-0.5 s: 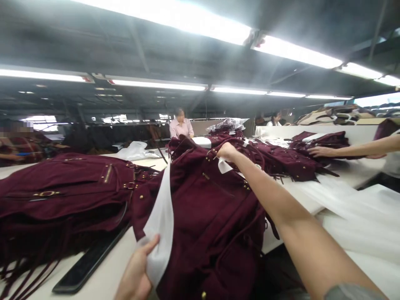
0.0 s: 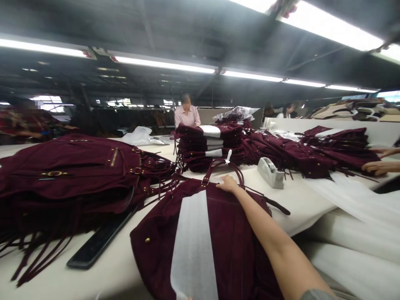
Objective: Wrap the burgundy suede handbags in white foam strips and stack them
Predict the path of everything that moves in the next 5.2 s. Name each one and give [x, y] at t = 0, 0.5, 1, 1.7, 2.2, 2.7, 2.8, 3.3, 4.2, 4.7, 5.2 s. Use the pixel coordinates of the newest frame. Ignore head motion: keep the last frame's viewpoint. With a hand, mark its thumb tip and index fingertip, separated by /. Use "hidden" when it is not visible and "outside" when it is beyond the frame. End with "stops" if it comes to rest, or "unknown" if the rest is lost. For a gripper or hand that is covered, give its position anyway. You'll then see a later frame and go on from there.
burgundy suede handbag: [219, 242] [188, 238] [207, 221] [205, 251] [205, 251] [205, 251] [205, 251] [212, 243] [205, 230] [196, 234] [198, 221]
white foam strip: [194, 246] [207, 252] [208, 253] [214, 165] [208, 206] [214, 209] [215, 210] [210, 199] outside stops
right hand: [217, 185]/[218, 182] [225, 170]/[225, 174] [231, 169]/[231, 170] [215, 155]/[218, 159] [213, 223]/[210, 224] [251, 245]/[250, 230] [268, 266]/[276, 244] [258, 223]/[260, 216] [250, 279]/[242, 245] [238, 270]/[239, 260] [249, 251]/[237, 240]

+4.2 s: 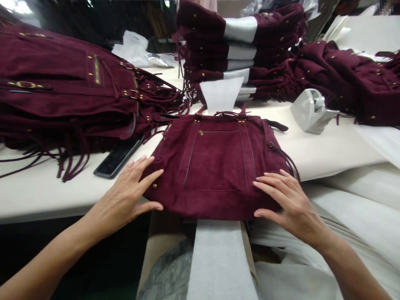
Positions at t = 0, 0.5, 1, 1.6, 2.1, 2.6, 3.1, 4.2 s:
burgundy suede handbag: [216, 167] [204, 170] [208, 158] [216, 149] [216, 151] [213, 153] [218, 147] [224, 134]
left hand: [163, 205]/[166, 174] [142, 170]/[143, 167] [136, 146]/[130, 144] [150, 138]/[142, 140] [150, 138]/[142, 141] [142, 139]/[134, 141] [142, 141]/[135, 140] [185, 144]/[194, 145]
right hand: [256, 210]/[255, 184] [244, 201]/[247, 194] [262, 190]/[250, 179] [256, 178]/[252, 169] [246, 182]/[246, 180] [250, 206]/[253, 182] [251, 170]/[242, 153] [266, 155]/[249, 150]

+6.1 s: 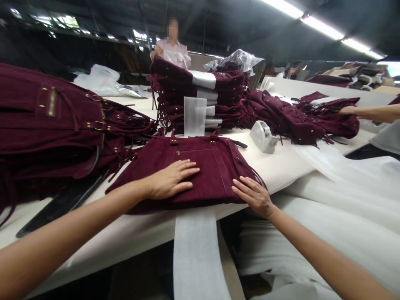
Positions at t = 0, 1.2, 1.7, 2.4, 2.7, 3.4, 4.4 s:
burgundy suede handbag: [197, 173] [193, 175] [192, 172] [192, 180] stops
white foam strip: [198, 252] [198, 252] [198, 252] [198, 252] [185, 112] [184, 134] [193, 158]
left hand: [192, 183]/[200, 170] [186, 209]/[197, 187] [194, 204]/[200, 180] [190, 207]/[198, 187] [189, 203]/[197, 186] [189, 203]/[197, 186] [174, 161]/[173, 165]
right hand: [244, 193]/[233, 188] [240, 190]/[238, 175] [246, 178]/[241, 167] [203, 133]/[207, 126] [199, 126]/[205, 124] [198, 140]/[198, 138] [204, 165]/[197, 164]

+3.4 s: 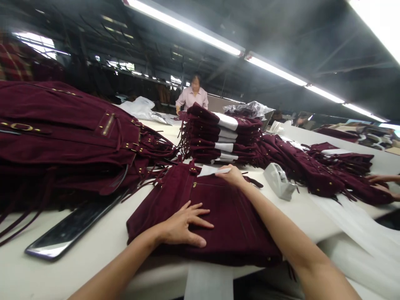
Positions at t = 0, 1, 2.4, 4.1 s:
white foam strip: [211, 171] [214, 194] outside [216, 226]
left hand: [206, 251]/[214, 228] [197, 196]/[194, 199] [218, 216]/[221, 205] unknown
right hand: [217, 175]/[217, 173] [219, 202]/[213, 200] outside [217, 197]/[220, 203]

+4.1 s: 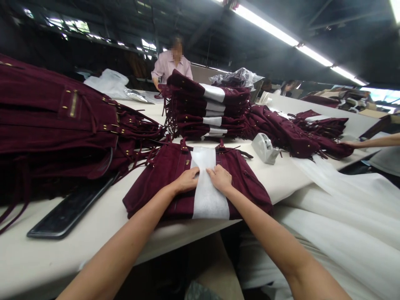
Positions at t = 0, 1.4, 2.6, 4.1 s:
right hand: [208, 169]/[212, 173] [226, 132]/[224, 137] [212, 175]/[212, 168] [216, 187]/[206, 181]

